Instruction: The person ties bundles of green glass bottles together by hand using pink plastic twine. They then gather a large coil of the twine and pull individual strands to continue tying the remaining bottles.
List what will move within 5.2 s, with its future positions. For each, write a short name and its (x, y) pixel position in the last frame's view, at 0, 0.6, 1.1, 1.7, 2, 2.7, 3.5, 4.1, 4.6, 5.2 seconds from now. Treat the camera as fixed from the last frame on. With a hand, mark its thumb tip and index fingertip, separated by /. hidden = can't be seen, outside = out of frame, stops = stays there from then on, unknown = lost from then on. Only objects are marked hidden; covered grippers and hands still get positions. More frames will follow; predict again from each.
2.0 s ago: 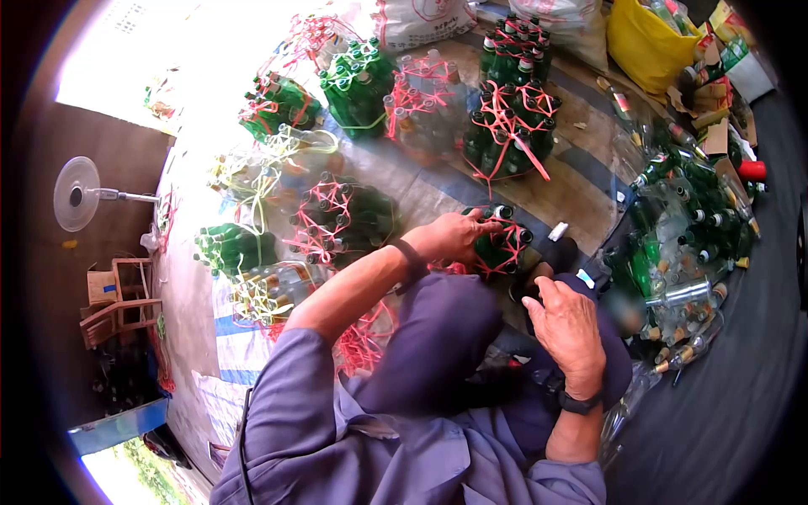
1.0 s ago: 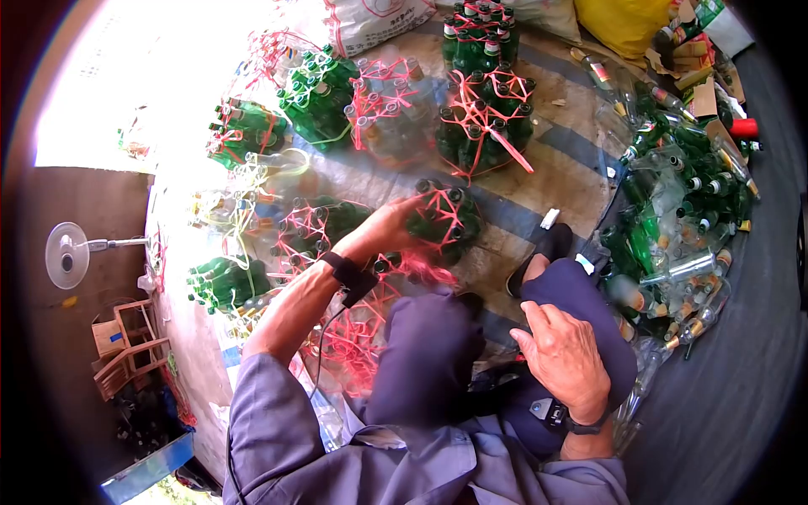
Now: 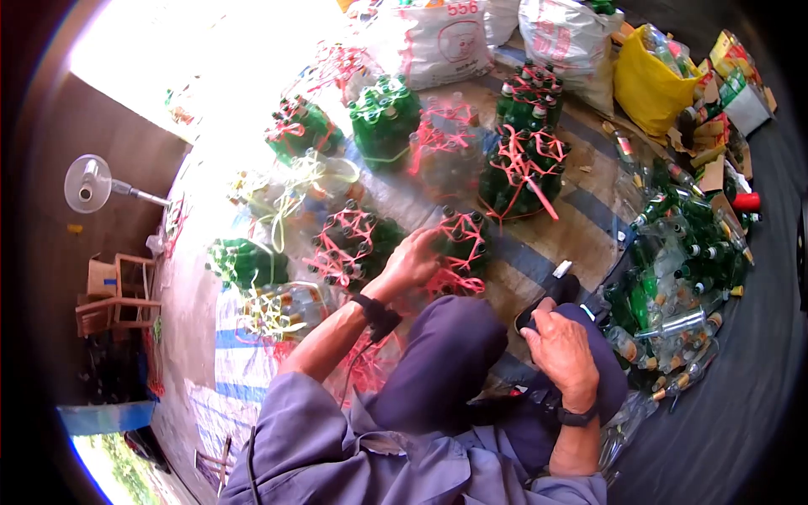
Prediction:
loose pile of pink twine: (366, 366) (366, 366) (357, 340) (358, 345) (350, 344) (358, 351) (360, 349) (389, 341) (381, 344) (387, 354)
left hand: (441, 263)/(437, 228) (358, 394)/(357, 389) (393, 346)/(397, 334) (387, 369)/(390, 366) (379, 363)/(383, 359) (376, 386)/(378, 384) (351, 364)/(343, 359) (394, 354)/(395, 357) (357, 362)/(350, 344) (367, 410)/(370, 412)
right hand: (528, 328)/(542, 324) (521, 325)/(531, 311) (519, 320)/(530, 314) (521, 323)/(534, 320) (520, 327)/(535, 325) (510, 326)/(525, 324) (506, 319)/(515, 311) (497, 306)/(505, 297) (496, 308)/(502, 302) (482, 306)/(491, 296)

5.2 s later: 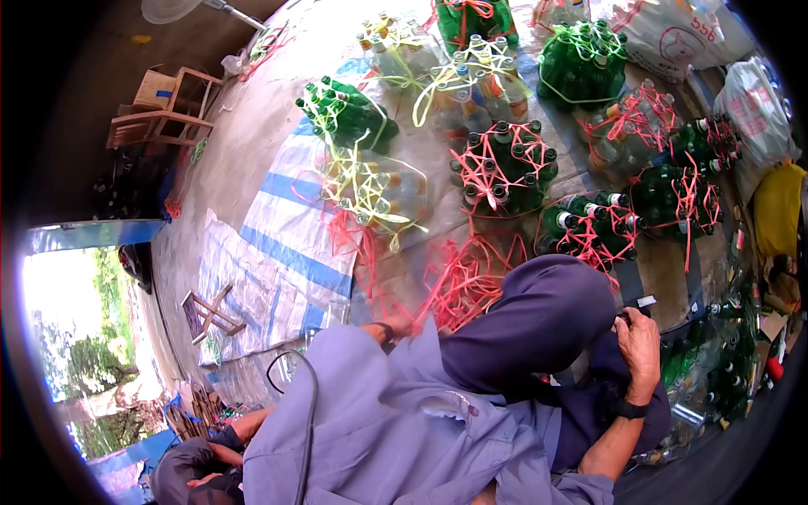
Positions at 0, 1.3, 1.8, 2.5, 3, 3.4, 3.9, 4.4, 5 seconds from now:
loose pile of pink twine: (461, 284) (456, 286) (455, 287) (460, 289) (472, 308) stops
left hand: (409, 329)/(411, 332) (452, 296)/(451, 289) (425, 280)/(420, 273) (436, 280)/(426, 264) (501, 257)/(498, 250) (588, 256)/(599, 232) (600, 268)/(606, 241) (592, 268)/(628, 247) (602, 259)/(627, 245)
right hand: (619, 317)/(627, 311) (613, 316)/(623, 307) (614, 319)/(623, 312) (613, 318)/(621, 312) (618, 319)/(628, 314) (643, 343)/(651, 341) (658, 373)/(664, 371) (658, 372)/(666, 369) (648, 362)/(660, 354)

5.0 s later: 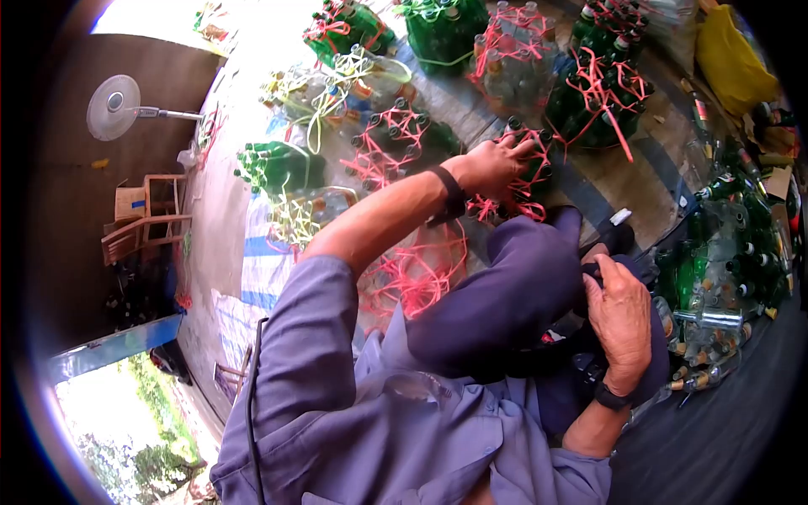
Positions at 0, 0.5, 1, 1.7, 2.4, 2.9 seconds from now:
loose pile of pink twine: (417, 275) (417, 275) (425, 283) (404, 323) (397, 312) (406, 305)
left hand: (510, 190)/(532, 163) (415, 264)/(419, 250) (419, 268)/(412, 252) (396, 342)/(392, 335) (406, 330)/(403, 325) (383, 294)/(383, 292)
right hand: (589, 275)/(603, 260) (590, 277)/(601, 259) (590, 273)/(601, 259) (584, 270)/(594, 254) (560, 257)/(567, 249) (559, 253)/(567, 247)

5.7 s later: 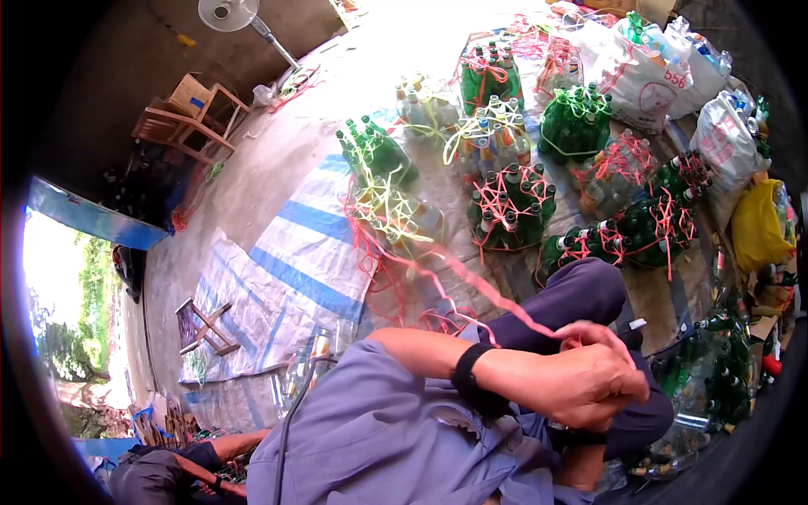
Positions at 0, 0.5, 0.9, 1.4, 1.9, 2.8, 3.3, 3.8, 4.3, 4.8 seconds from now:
hank of pink twine strands: (555, 331) (594, 335) (593, 358) (563, 319) (559, 298) (672, 326) (727, 402) (718, 384) (668, 313) (661, 333)
left hand: (614, 406)/(637, 400) (535, 308)/(546, 277) (433, 313)/(432, 310) (322, 229)/(313, 237) (447, 271)/(449, 271) (498, 275)/(503, 268) (480, 284)/(471, 274) (549, 264)/(554, 260) (631, 309)/(637, 303) (555, 335)/(572, 320)
right hand: (573, 343)/(577, 309) (649, 348)/(629, 366) (707, 361)/(691, 376) (643, 326)/(625, 335) (588, 317)/(577, 305) (757, 377)/(753, 362) (750, 444)/(752, 426) (738, 411)/(734, 397) (670, 310)/(662, 299) (700, 355)/(698, 346)

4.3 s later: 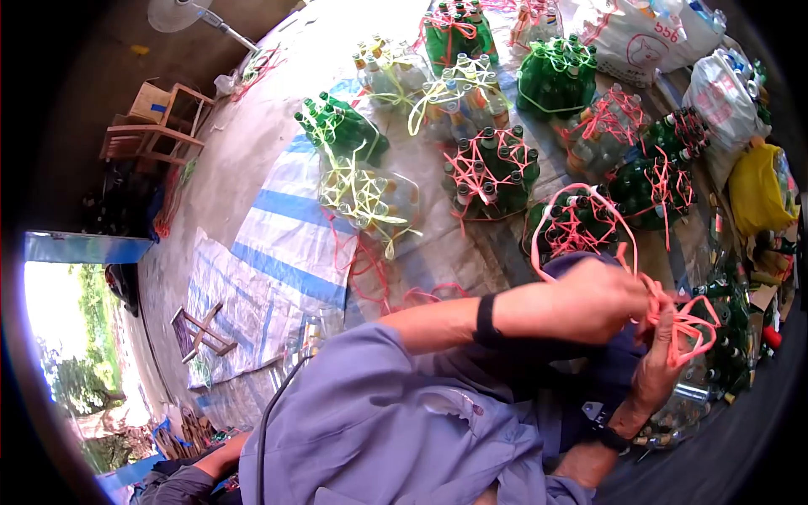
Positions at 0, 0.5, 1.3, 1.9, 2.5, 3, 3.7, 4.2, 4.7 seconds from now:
loose pile of pink twine: (429, 298) (429, 298) (421, 309) (425, 295) (418, 300) (419, 306) (333, 348) stops
hank of pink twine strands: (669, 316) (659, 332) (667, 357) (665, 352) (668, 346) (666, 339) (625, 344) (605, 343) (597, 346)
left hand: (626, 313)/(634, 306) (539, 338)/(558, 323) (395, 298)/(400, 290) (429, 286)/(429, 291) (438, 290)/(437, 294) (410, 300)/(413, 300) (472, 305)/(481, 292) (551, 377)/(584, 338) (553, 364)/(576, 328)
right hand: (671, 309)/(663, 293) (700, 350)/(699, 339) (689, 393)/(690, 382) (689, 387)/(689, 377) (690, 381)/(695, 366) (697, 360)/(695, 353) (633, 322)/(628, 314) (582, 331)/(573, 317) (580, 334)/(571, 317)

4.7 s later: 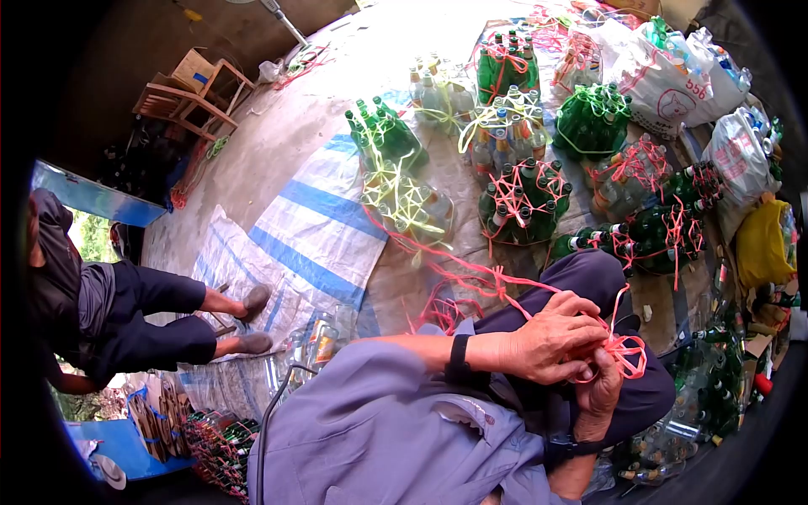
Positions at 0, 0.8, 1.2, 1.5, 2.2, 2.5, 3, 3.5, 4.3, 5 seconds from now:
hank of pink twine strands: (620, 353) (645, 342) (657, 343) (676, 371) (619, 307) (624, 306) (629, 325) (655, 332) (635, 289) (680, 327)
left hand: (582, 366)/(606, 333) (533, 308)/(543, 298) (418, 272)/(428, 263) (383, 270)/(383, 269) (602, 344)/(612, 322) (635, 349)/(640, 336) (579, 337)/(591, 304) (440, 252)/(443, 251) (640, 337)/(634, 323) (520, 289)/(522, 277)
right hand: (604, 345)/(596, 330) (693, 352)/(686, 347) (726, 372)/(724, 364) (736, 399)/(736, 388) (589, 323)/(595, 319) (568, 350)/(571, 343) (645, 328)/(632, 331) (734, 378)/(733, 367) (580, 323)/(578, 321) (742, 372)/(742, 357)

